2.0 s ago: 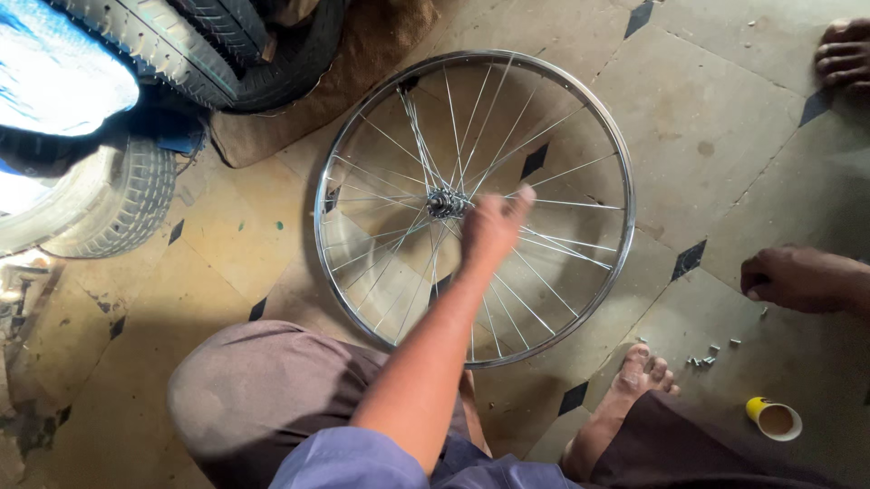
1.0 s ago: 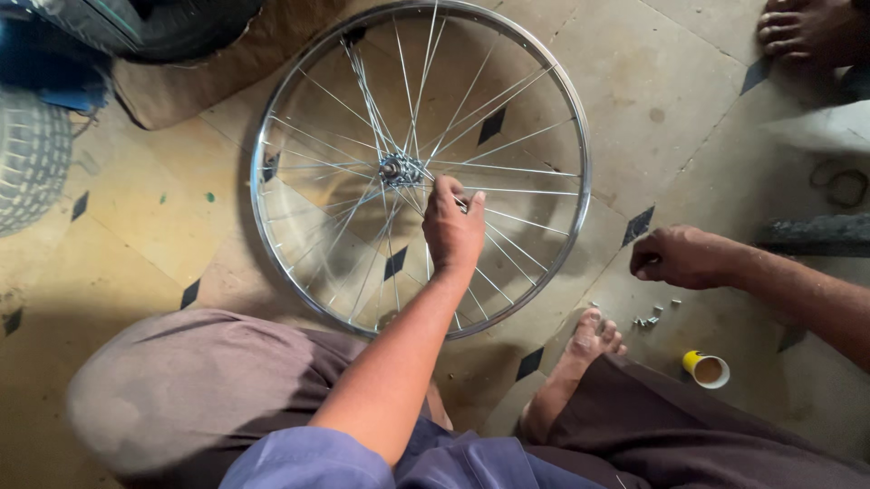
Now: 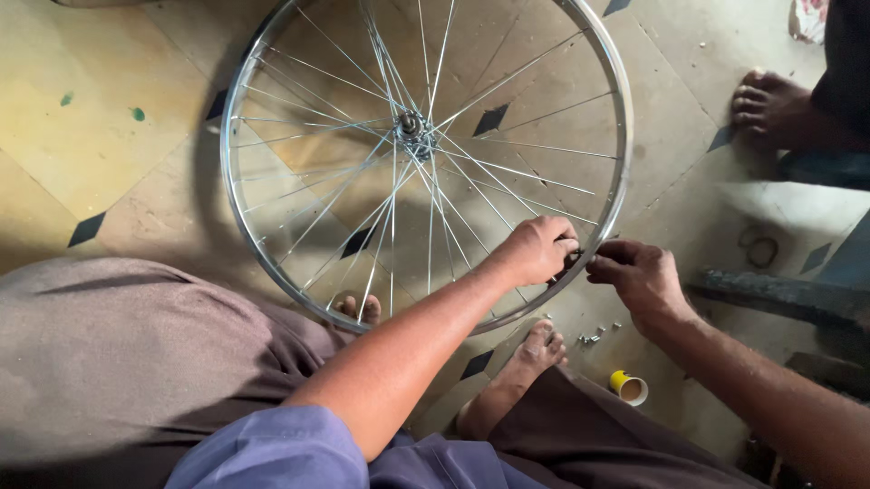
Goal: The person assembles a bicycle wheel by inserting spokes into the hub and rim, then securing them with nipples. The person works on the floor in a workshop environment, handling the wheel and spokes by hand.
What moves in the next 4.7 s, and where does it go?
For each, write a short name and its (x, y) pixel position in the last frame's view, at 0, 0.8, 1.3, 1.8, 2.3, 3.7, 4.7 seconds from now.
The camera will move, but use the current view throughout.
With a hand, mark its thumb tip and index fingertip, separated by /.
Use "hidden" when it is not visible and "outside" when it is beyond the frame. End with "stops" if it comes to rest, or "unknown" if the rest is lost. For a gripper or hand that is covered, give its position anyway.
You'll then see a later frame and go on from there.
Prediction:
silver spoked bicycle wheel: (426, 136) (429, 135) (428, 136) (421, 119) (426, 130) (405, 136) (430, 131)
thin steel spoke: hidden hidden hidden hidden hidden (473, 201) (501, 193)
left hand: (575, 243)/(572, 243) (580, 244)/(576, 242) (567, 249)/(573, 229) (566, 238)/(557, 228) (574, 214)/(557, 215) (538, 246)/(542, 236) (583, 234)/(578, 235)
right hand: (593, 259)/(591, 254) (595, 260)/(599, 245) (603, 246)/(594, 244) (614, 274)/(608, 262) (615, 316)/(612, 310) (563, 258)/(563, 256) (599, 251)/(603, 241)

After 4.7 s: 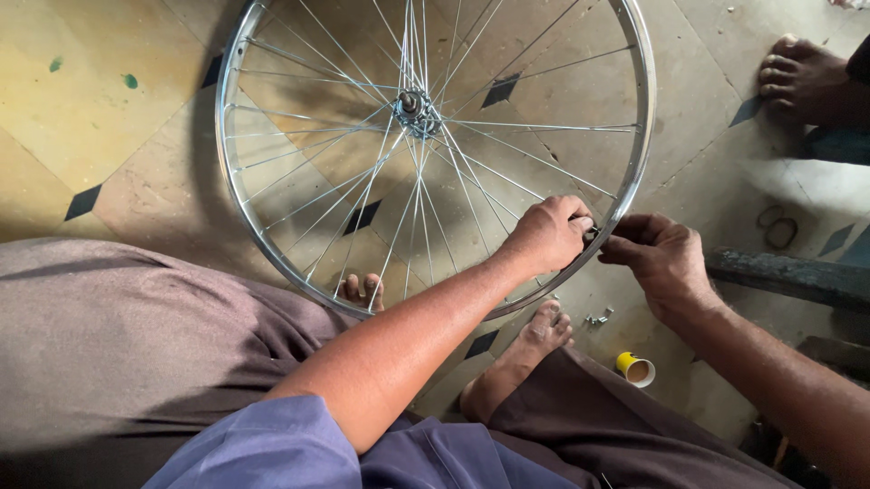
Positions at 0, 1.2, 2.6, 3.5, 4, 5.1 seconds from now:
silver spoked bicycle wheel: (432, 111) (422, 122) (408, 90) (402, 110) stops
thin steel spoke: hidden hidden hidden (423, 5) outside (484, 154)
left hand: (590, 222)/(585, 223) (585, 218)/(572, 222) (537, 240)/(538, 231) (400, 72)/(409, 72) (408, 65)/(422, 60) (470, 134)/(450, 127)
right hand: (607, 240)/(611, 229) (622, 231)/(609, 230) (630, 246)/(629, 237) (603, 241)/(596, 239) (597, 251)/(590, 255) (577, 236)/(573, 238)

